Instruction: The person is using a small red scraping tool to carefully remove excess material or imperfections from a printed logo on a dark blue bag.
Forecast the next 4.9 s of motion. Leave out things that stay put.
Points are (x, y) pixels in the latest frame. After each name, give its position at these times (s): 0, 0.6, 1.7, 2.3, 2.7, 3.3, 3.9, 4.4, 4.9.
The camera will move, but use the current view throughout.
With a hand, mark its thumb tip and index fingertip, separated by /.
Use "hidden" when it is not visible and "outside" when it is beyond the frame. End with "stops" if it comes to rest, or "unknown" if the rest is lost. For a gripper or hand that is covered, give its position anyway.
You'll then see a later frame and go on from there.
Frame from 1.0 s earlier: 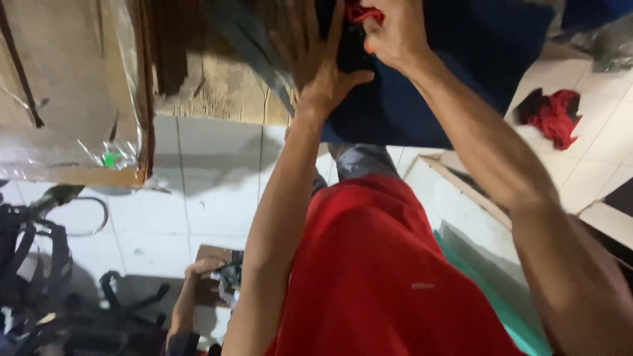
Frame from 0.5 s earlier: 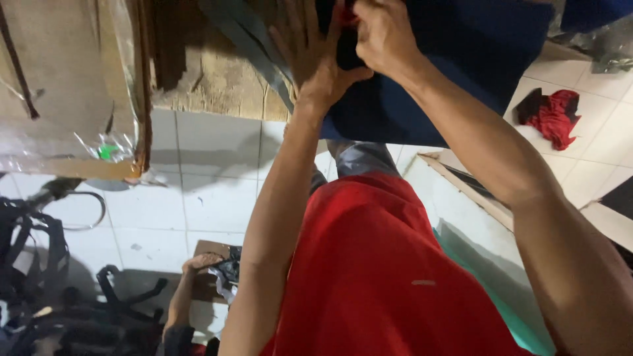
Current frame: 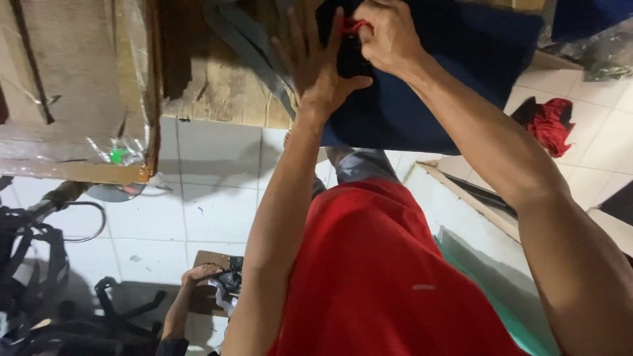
small red wad of cloth (scraping tool): (355, 26) (355, 19) (355, 54) (349, 48) (357, 34) (355, 35) (354, 36) (413, 17) (369, 18)
right hand: (367, 24)/(362, 27) (373, 21)/(365, 27) (374, 49)/(358, 48) (365, 47)/(356, 48) (369, 31)/(359, 34) (365, 28)/(364, 36) (365, 30)/(359, 33) (405, 20)/(410, 11) (371, 24)/(371, 25)

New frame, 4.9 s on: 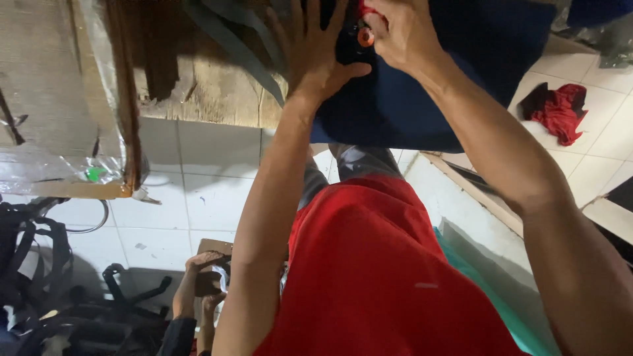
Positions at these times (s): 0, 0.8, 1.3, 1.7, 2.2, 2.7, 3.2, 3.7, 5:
small red wad of cloth (scraping tool): (368, 11) (363, 38) (359, 10) (359, 34) (367, 18) (361, 41) (368, 17) (358, 41) (369, 55)
right hand: (370, 17)/(370, 19) (375, 33)/(371, 38) (376, 25)/(371, 28) (373, 33)/(371, 38) (370, 20)/(370, 24) (371, 37)/(366, 42) (370, 23)/(368, 27) (366, 38)/(361, 42) (375, 51)/(368, 52)

